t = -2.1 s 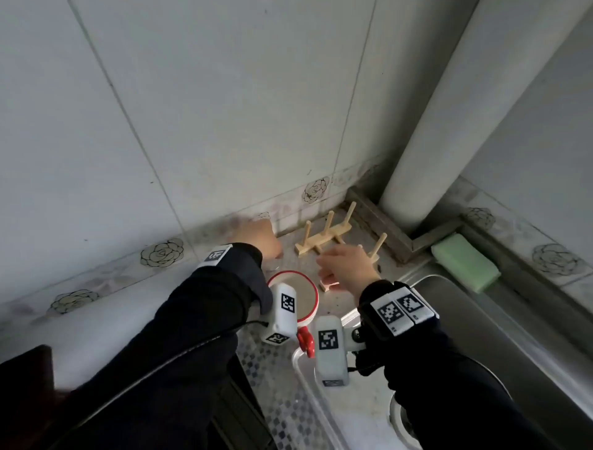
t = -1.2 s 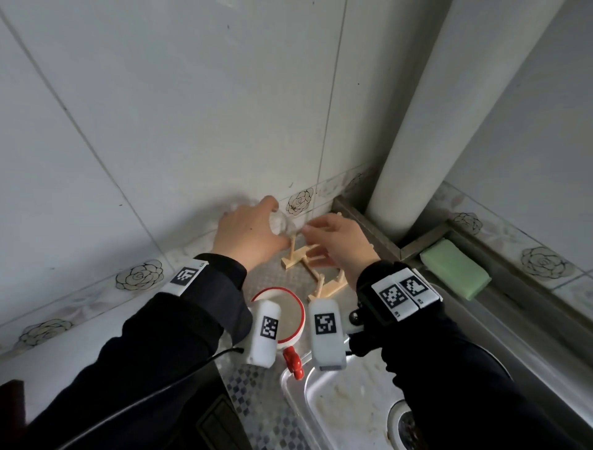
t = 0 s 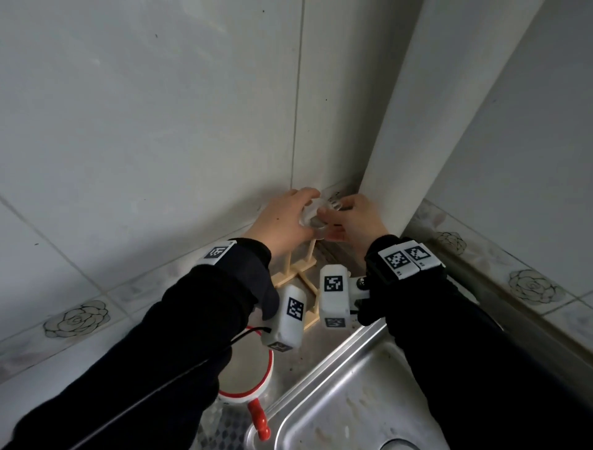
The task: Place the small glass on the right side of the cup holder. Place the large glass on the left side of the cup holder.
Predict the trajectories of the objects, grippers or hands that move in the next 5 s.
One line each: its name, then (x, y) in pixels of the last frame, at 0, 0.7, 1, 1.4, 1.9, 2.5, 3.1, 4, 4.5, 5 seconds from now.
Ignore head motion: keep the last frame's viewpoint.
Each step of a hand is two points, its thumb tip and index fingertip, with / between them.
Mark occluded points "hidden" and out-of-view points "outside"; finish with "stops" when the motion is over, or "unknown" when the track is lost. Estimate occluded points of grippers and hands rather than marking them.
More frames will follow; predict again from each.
small clear glass with handle: (316, 213) (313, 237) (312, 240) stops
large clear glass tumbler: hidden hidden hidden hidden hidden (154, 360) (172, 341) (167, 311) (237, 249) (280, 228)
left hand: (320, 231)/(320, 192) (317, 251)/(317, 225) (313, 255)/(313, 224) (301, 240)/(295, 206) (182, 218)/(181, 205) (111, 354)/(120, 353) (128, 336)/(156, 349) (137, 297)/(147, 276) (227, 276)/(199, 210) (300, 240)/(266, 196)
right hand: (315, 212)/(330, 205) (311, 236)/(315, 232) (313, 234)/(315, 228) (321, 219)/(332, 213) (257, 218)/(255, 228) (193, 314)/(186, 329) (147, 304)/(180, 311) (154, 256)/(181, 279) (241, 265)/(244, 224) (288, 260)/(292, 191)

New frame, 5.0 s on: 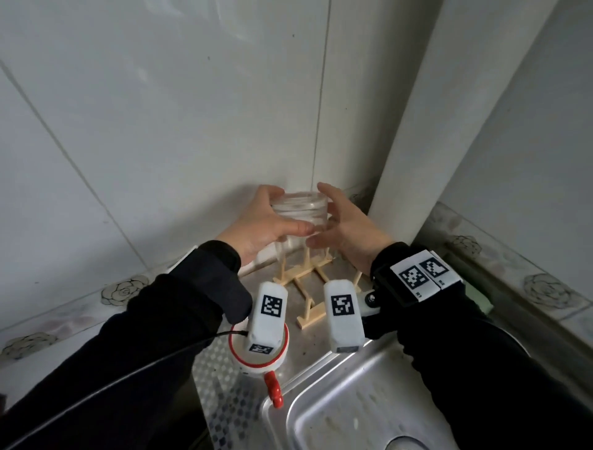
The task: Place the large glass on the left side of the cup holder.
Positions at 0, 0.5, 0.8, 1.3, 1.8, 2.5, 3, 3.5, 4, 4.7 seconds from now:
large clear glass tumbler: (300, 221) (312, 222) (306, 225) (301, 228) (301, 226) (299, 220) (309, 233) (312, 240) (311, 241) (303, 237)
left hand: (317, 230)/(288, 193) (323, 245)/(305, 196) (316, 245)/(297, 200) (313, 248)/(291, 202) (314, 246)/(293, 202) (314, 239)/(284, 199) (323, 256)/(302, 212) (325, 263)/(302, 216) (322, 262)/(302, 213) (300, 242)/(287, 208)
right hand: (306, 248)/(312, 189) (326, 279)/(320, 271) (325, 279)/(326, 278) (327, 277)/(325, 275) (342, 233)/(340, 233) (344, 243)/(345, 247) (346, 245)/(345, 247) (346, 243)/(346, 244) (346, 243)/(345, 245) (349, 239)/(349, 250)

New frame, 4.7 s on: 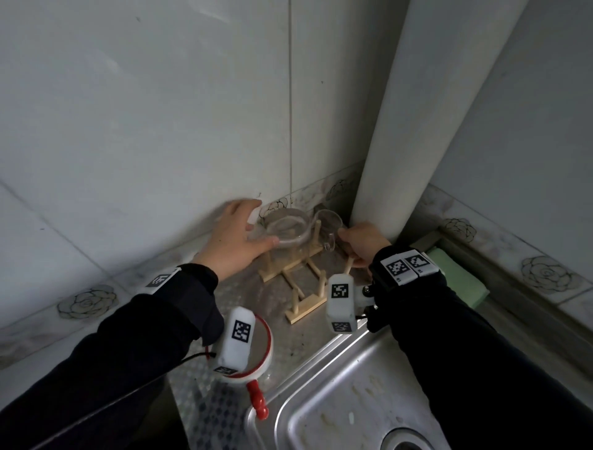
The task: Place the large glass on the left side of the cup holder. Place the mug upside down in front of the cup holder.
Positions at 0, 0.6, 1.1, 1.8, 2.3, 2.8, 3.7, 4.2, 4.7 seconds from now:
white mug with red rim and handle: (248, 351) (248, 351) (248, 351) (213, 317) (210, 304) (218, 276) (232, 247) (239, 252) (248, 262)
left hand: (280, 237)/(264, 200) (157, 252)/(164, 249) (201, 346)/(200, 353) (192, 293)/(202, 294) (189, 288)/(226, 315) (190, 294)/(202, 302) (201, 258)/(206, 254) (210, 265)/(214, 260) (217, 272)/(222, 264)
right hand: (334, 229)/(335, 242) (251, 252)/(246, 264) (245, 318)/(255, 321) (198, 273)/(242, 273) (207, 263)/(230, 268) (256, 249)/(245, 262) (286, 255)/(282, 223) (293, 244)/(286, 230) (294, 243)/(287, 230)

